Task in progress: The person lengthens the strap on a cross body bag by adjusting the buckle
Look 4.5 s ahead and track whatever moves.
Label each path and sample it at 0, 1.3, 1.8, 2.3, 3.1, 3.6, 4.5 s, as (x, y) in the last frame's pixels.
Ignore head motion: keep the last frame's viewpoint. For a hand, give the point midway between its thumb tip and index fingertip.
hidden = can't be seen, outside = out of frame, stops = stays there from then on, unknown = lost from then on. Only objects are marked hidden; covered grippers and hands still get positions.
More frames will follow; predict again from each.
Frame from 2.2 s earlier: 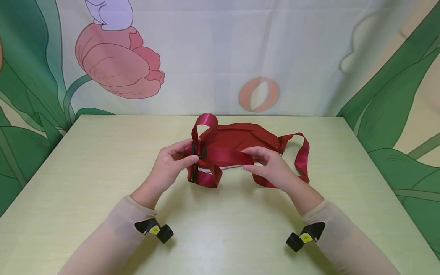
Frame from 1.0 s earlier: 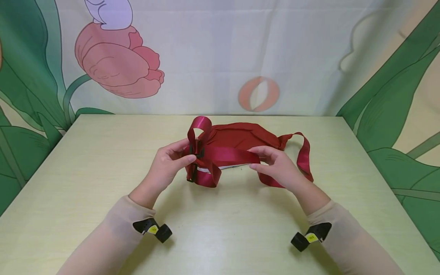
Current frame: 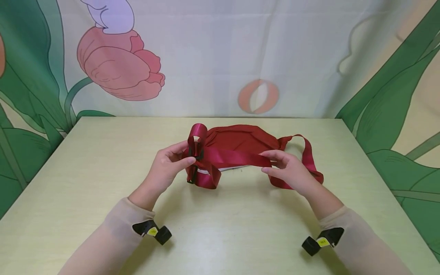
left hand: (198, 148) (195, 149) (193, 148) (190, 147) (218, 162) (211, 165) (216, 165)
right hand: (258, 159) (274, 163) (277, 166) (283, 167) (219, 166) (226, 162) (225, 164)

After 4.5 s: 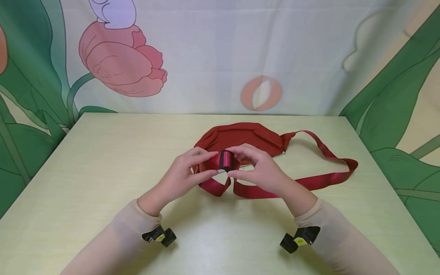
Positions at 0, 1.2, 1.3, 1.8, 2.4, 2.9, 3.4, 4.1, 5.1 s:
left hand: (218, 162) (219, 156) (219, 152) (221, 160) (221, 162) (223, 158) (225, 159) (223, 161) (208, 153)
right hand: (227, 161) (232, 155) (232, 154) (230, 155) (229, 161) (231, 157) (228, 158) (226, 160) (230, 155)

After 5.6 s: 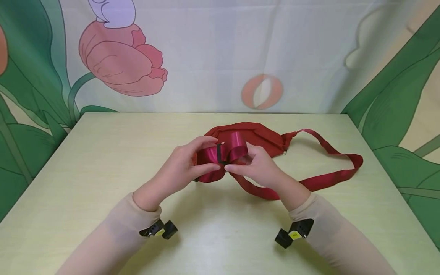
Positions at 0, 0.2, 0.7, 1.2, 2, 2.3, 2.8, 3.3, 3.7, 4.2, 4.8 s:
left hand: (219, 154) (219, 156) (210, 165) (213, 155) (215, 157) (208, 162) (213, 155) (218, 151) (217, 154) (220, 157) (220, 157)

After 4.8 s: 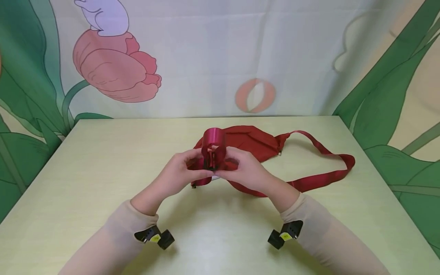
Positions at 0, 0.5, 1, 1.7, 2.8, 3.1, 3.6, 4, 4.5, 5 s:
left hand: (214, 161) (210, 162) (206, 157) (209, 157) (207, 154) (208, 154) (206, 152) (204, 151) (208, 154) (205, 154)
right hand: (213, 163) (217, 162) (223, 165) (210, 164) (210, 161) (208, 160) (210, 159) stops

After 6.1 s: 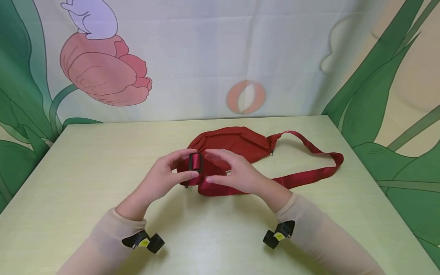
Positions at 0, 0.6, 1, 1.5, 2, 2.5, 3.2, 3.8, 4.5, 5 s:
left hand: (200, 160) (197, 165) (191, 165) (187, 159) (197, 163) (201, 162) (197, 162) (199, 157) (198, 156) (203, 160)
right hand: (207, 164) (211, 163) (210, 162) (208, 162) (208, 160) (207, 159) (211, 154) (210, 153) (211, 150) (206, 156)

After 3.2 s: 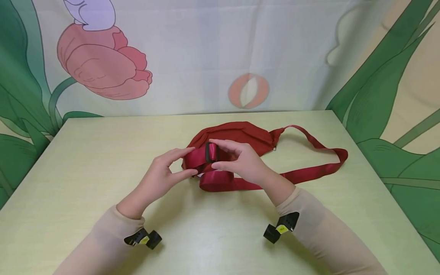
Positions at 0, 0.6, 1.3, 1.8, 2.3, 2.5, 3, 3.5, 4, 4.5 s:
right hand: (212, 151) (211, 150) (212, 146) (207, 153) (210, 150) (208, 155) (208, 152) (206, 153) stops

